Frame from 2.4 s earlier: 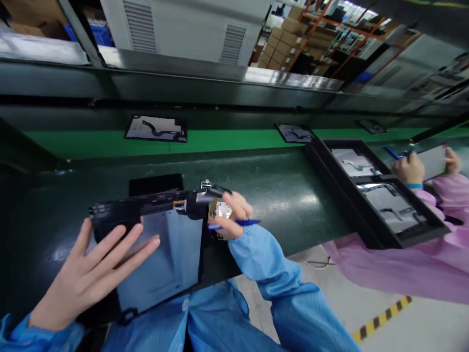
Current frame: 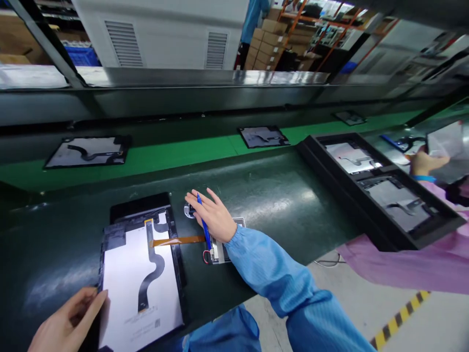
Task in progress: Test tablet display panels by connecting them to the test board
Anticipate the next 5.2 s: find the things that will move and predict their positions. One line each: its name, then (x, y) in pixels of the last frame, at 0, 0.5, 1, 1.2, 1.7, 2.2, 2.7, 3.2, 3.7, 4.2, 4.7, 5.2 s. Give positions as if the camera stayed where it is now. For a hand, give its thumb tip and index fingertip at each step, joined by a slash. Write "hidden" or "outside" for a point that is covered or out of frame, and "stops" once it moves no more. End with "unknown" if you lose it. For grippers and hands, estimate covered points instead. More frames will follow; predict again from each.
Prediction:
tablet display panel: (139, 206) (139, 206) (139, 206) (149, 260) (88, 274) (148, 239) stops
blue pen: (204, 222) (209, 226) (203, 237) (217, 227) (220, 220) (220, 225) (195, 233) (199, 241) (199, 246) stops
orange flex cable: (180, 241) (180, 241) (178, 238) (188, 232) (198, 230) (194, 237) (171, 230) (171, 239) (173, 247) stops
right hand: (196, 211)/(184, 198) (195, 217)/(187, 208) (185, 245)/(177, 231) (191, 231)/(193, 225) (198, 224)/(200, 218) (195, 224)/(195, 225) (165, 237)/(167, 235) (169, 240)/(170, 248) (169, 248)/(172, 254) stops

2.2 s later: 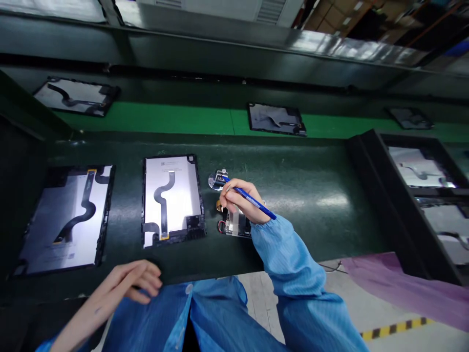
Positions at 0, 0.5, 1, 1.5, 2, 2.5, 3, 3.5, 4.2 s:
blue pen: (251, 199) (223, 201) (226, 209) (224, 214) (224, 216) (225, 216) (225, 216) (227, 215) (200, 232)
orange flex cable: (220, 204) (197, 192) (197, 201) (197, 209) (197, 210) (198, 210) (198, 211) (199, 208) (201, 205)
left hand: (145, 258)/(155, 263) (173, 175)/(177, 192) (183, 192)/(186, 208) (185, 199)/(185, 204) (184, 201)/(185, 204) (185, 200)/(185, 204) (187, 203)/(188, 206) (187, 200)/(189, 202) (147, 217)/(153, 202)
right hand: (224, 193)/(223, 194) (193, 196)/(193, 196) (197, 200)/(195, 208) (195, 207)/(195, 214) (194, 208)/(195, 216) (195, 207)/(196, 215) (195, 209)/(196, 215) (200, 203)/(199, 202) (173, 220)/(186, 229)

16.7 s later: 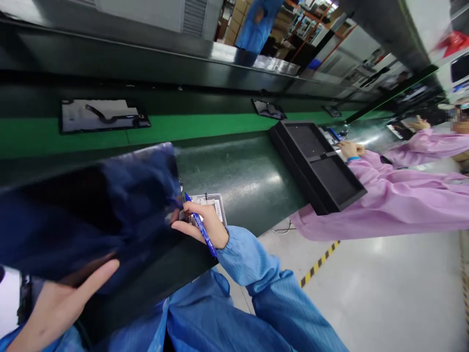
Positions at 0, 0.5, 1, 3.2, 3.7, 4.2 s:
tablet display panel: (95, 220) (121, 284) (127, 269) hidden hidden (104, 105)
blue pen: (199, 224) (194, 193) (196, 210) (182, 195) (204, 186) (214, 180)
orange flex cable: hidden hidden (173, 221) (158, 217) stops
right hand: (169, 229)/(173, 223) (172, 195)/(173, 172) (171, 223)/(180, 208) (174, 188)/(169, 171) (196, 178)/(192, 163) (207, 174)/(202, 165)

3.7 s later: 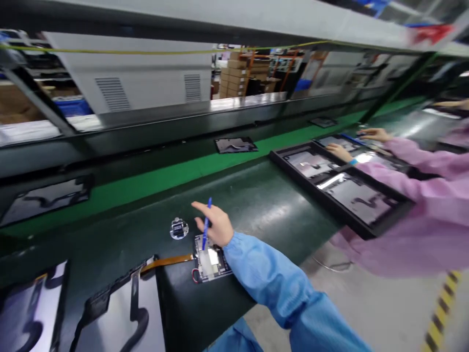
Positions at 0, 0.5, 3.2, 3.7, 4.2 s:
tablet display panel: hidden (123, 176) (61, 195) stops
blue pen: (207, 224) (218, 216) stops
right hand: (198, 218)/(192, 205) (211, 212)/(205, 203) (210, 215)/(202, 208) stops

